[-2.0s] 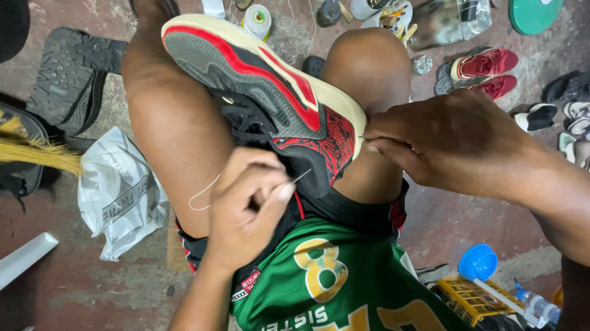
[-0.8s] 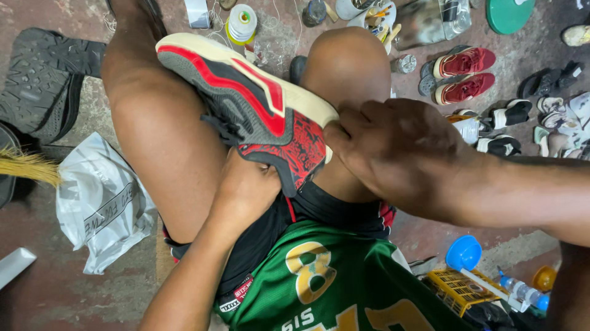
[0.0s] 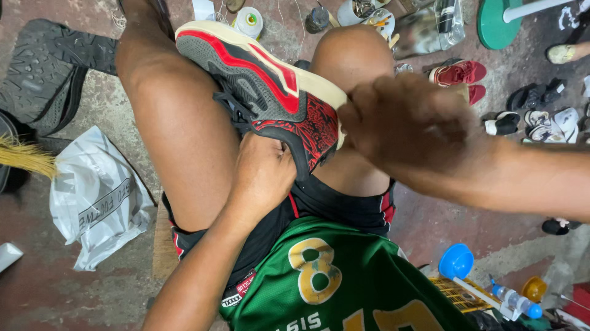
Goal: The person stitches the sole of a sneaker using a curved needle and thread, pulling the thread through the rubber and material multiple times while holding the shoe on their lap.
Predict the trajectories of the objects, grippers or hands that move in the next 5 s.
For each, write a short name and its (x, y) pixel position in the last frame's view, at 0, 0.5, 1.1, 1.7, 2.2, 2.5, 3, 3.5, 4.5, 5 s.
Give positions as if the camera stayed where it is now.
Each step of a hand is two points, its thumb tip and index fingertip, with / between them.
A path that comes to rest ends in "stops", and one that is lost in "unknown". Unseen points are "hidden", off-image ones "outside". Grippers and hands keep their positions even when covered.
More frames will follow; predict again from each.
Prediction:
red, gray and cream sneaker: (265, 94) (261, 93) (264, 96) (278, 83) (279, 68) (278, 65) (276, 67) (279, 75) (290, 92) (287, 85)
wooden-handled stitching awl: hidden hidden hidden hidden (349, 155) (357, 150) (346, 155) (348, 183) hidden hidden
white thread: hidden hidden (346, 129) (338, 143) (304, 127) (308, 125) (301, 144) (299, 148) (342, 109) (351, 88)
left hand: (298, 139)/(299, 138) (301, 142)/(304, 134) (258, 152)/(262, 138) (329, 149)/(330, 134) (279, 126)/(276, 104) (286, 147)/(295, 94) (269, 129)/(280, 90) (272, 135)/(288, 102) (338, 182)/(313, 88) (334, 173)/(300, 87)
right hand: (376, 127)/(370, 111) (344, 134)/(369, 114) (362, 149)/(386, 122) (344, 162)/(372, 137) (328, 138)/(332, 130) (338, 146)/(348, 132) (331, 149)/(341, 137) (334, 165)/(336, 146) (375, 58)/(383, 66) (441, 87)/(413, 78)

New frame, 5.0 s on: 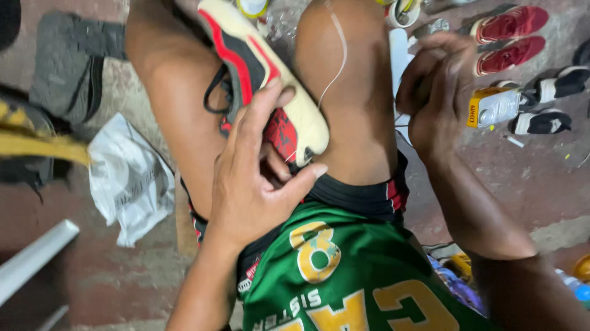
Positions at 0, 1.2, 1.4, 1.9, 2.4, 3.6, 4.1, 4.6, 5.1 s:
red, gray and cream sneaker: (260, 81) (251, 93) (267, 84) (270, 95) (256, 101) (261, 100) (258, 99) (263, 95) (260, 94)
wooden-handled stitching awl: hidden (372, 145) (368, 148) (348, 159) (345, 161) (354, 152) (340, 161) (387, 156) (397, 147)
white thread: (332, 81) (324, 63) (332, 63) (219, 172) (181, 172) (184, 163) (180, 163) (180, 158) (177, 159)
left hand: (318, 172)/(272, 83) (287, 174)/(282, 154) (277, 165)/(273, 160) (196, 174)/(175, 210) (262, 164)/(262, 164) (257, 159)/(267, 145) (279, 157)/(283, 144) (283, 159)/(277, 142) (285, 159)/(277, 142)
right hand: (453, 66)/(422, 56) (320, 181)/(337, 125) (316, 184)/(338, 131) (295, 180)/(317, 140) (302, 187)/(315, 143) (314, 173)/(321, 139) (312, 176)/(319, 141) (375, 165)/(367, 103) (403, 174)/(374, 111)

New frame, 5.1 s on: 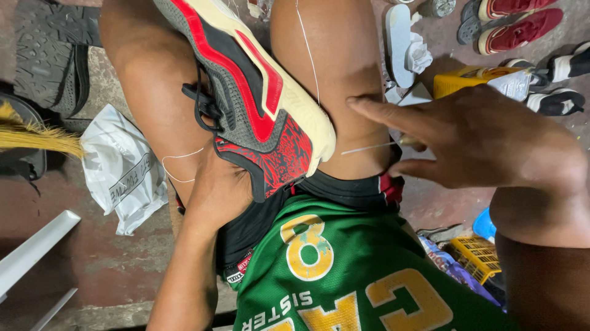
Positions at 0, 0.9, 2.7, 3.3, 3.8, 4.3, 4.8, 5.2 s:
red, gray and cream sneaker: (253, 90) (253, 90) (256, 74) (245, 90) (234, 92) (226, 88) stops
wooden-handled stitching awl: (398, 143) (393, 138) hidden (392, 93) (365, 125) (339, 159) (336, 158) (345, 163)
white thread: (167, 162) (166, 162) (194, 150) (157, 164) (160, 160) (147, 162) stops
left hand: (281, 159)/(272, 140) (254, 159)/(244, 169) (279, 147)/(268, 158) (237, 169)/(258, 162) (272, 173)/(268, 148) (276, 162)/(269, 145) stops
right hand: (405, 171)/(374, 105) (365, 152)/(370, 155) (338, 98)/(338, 94) (363, 91)/(362, 107) (367, 131)/(357, 117) (340, 163)/(318, 141) (338, 162)/(313, 138) (336, 172)/(319, 137)

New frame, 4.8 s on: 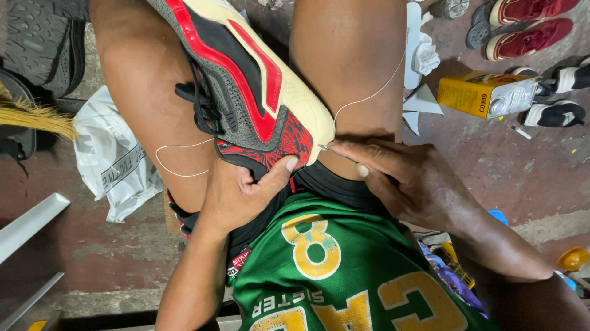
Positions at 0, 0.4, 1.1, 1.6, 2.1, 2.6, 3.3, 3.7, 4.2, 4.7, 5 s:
red, gray and cream sneaker: (247, 85) (249, 84) (247, 84) (250, 85) (247, 88) (245, 85) (255, 90) (270, 94) (276, 97) (250, 100) (251, 98)
wooden-handled stitching awl: (358, 163) (366, 168) (355, 162) (331, 147) (312, 140) (307, 135) (322, 135) (341, 135) (348, 142) (324, 145) (323, 143)
white thread: (159, 155) (159, 155) (159, 155) (159, 155) (159, 155) (159, 155) (219, 183) (209, 170) (242, 190) (158, 163) (216, 197)
left hand: (292, 160)/(289, 143) (290, 160)/(288, 141) (290, 162)/(288, 139) (293, 159)/(287, 141) (287, 153)/(284, 142) (284, 149)/(283, 144) (183, 186)/(193, 187) (94, 199)/(82, 197) (203, 203)/(206, 200) (241, 186)/(230, 168) (172, 217)/(186, 214)
right hand: (359, 166)/(336, 140) (356, 177)/(341, 140) (362, 167)/(339, 141) (373, 178)/(340, 140) (361, 159)/(322, 141) (353, 157)/(327, 143) (331, 145)/(340, 129) (351, 150)/(361, 136) (357, 147)/(365, 136) (343, 154)/(357, 148) (354, 149)/(356, 144)

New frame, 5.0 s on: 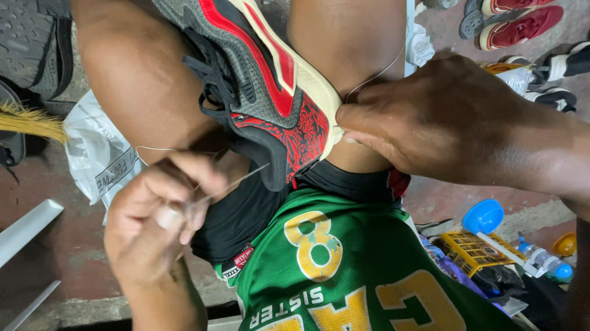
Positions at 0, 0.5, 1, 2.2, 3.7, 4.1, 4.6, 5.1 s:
red, gray and cream sneaker: (263, 83) (264, 86) (269, 89) (263, 84) (276, 76) (265, 70) stops
wooden-handled stitching awl: (337, 127) hidden hidden (404, 92) (368, 137) (368, 147) (357, 152) (348, 157)
white thread: (230, 184) (165, 154) (173, 148) (174, 149) (327, 136) (333, 166) (341, 87) (347, 77)
left hand: (188, 204)/(201, 201) (267, 141)/(278, 129) (284, 137)/(290, 118) (265, 131)/(268, 130) (274, 132)/(278, 107) (335, 174)/(322, 80) (340, 174)/(297, 68) (316, 170)/(296, 112)
right hand: (369, 132)/(371, 126) (370, 139)/(362, 127) (383, 131)/(372, 123) (376, 107)/(434, 78) (341, 148)/(341, 112) (328, 158)/(334, 143) (416, 89)/(397, 83) (344, 175)/(327, 112)

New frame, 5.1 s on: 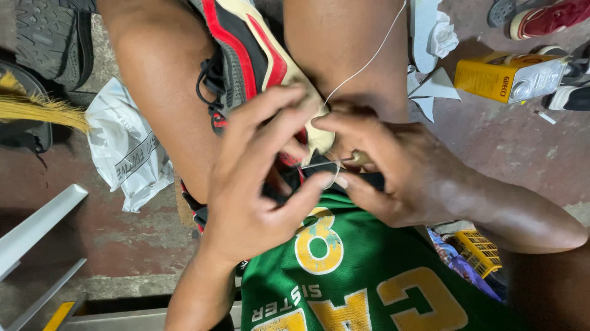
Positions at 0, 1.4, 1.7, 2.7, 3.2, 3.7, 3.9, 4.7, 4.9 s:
red, gray and cream sneaker: (263, 74) (262, 85) (262, 90) (250, 79) (248, 83) (244, 83) (241, 84) stops
wooden-handled stitching awl: (348, 160) (360, 146) (355, 148) (335, 145) (381, 151) (385, 131) (426, 128) (414, 145) (406, 144)
white thread: (348, 79) (206, 145) (344, 69) (344, 58) (336, 66) (345, 145) (344, 147) (343, 157) (313, 166)
left hand: (315, 173)/(294, 116) (167, 143)/(156, 165) (259, 167)/(258, 151) (256, 145)/(260, 149) (256, 145)/(264, 141) (260, 165)/(270, 147) (272, 165)/(273, 140) (266, 148)/(261, 122) (266, 147)/(266, 124)
right hand: (345, 178)/(328, 114) (307, 174)/(328, 125) (307, 173)/(323, 123) (309, 166)/(323, 128) (368, 178)/(358, 93) (359, 141)/(364, 126) (389, 143)/(392, 147) (373, 148)/(376, 146) (359, 152)/(373, 132)

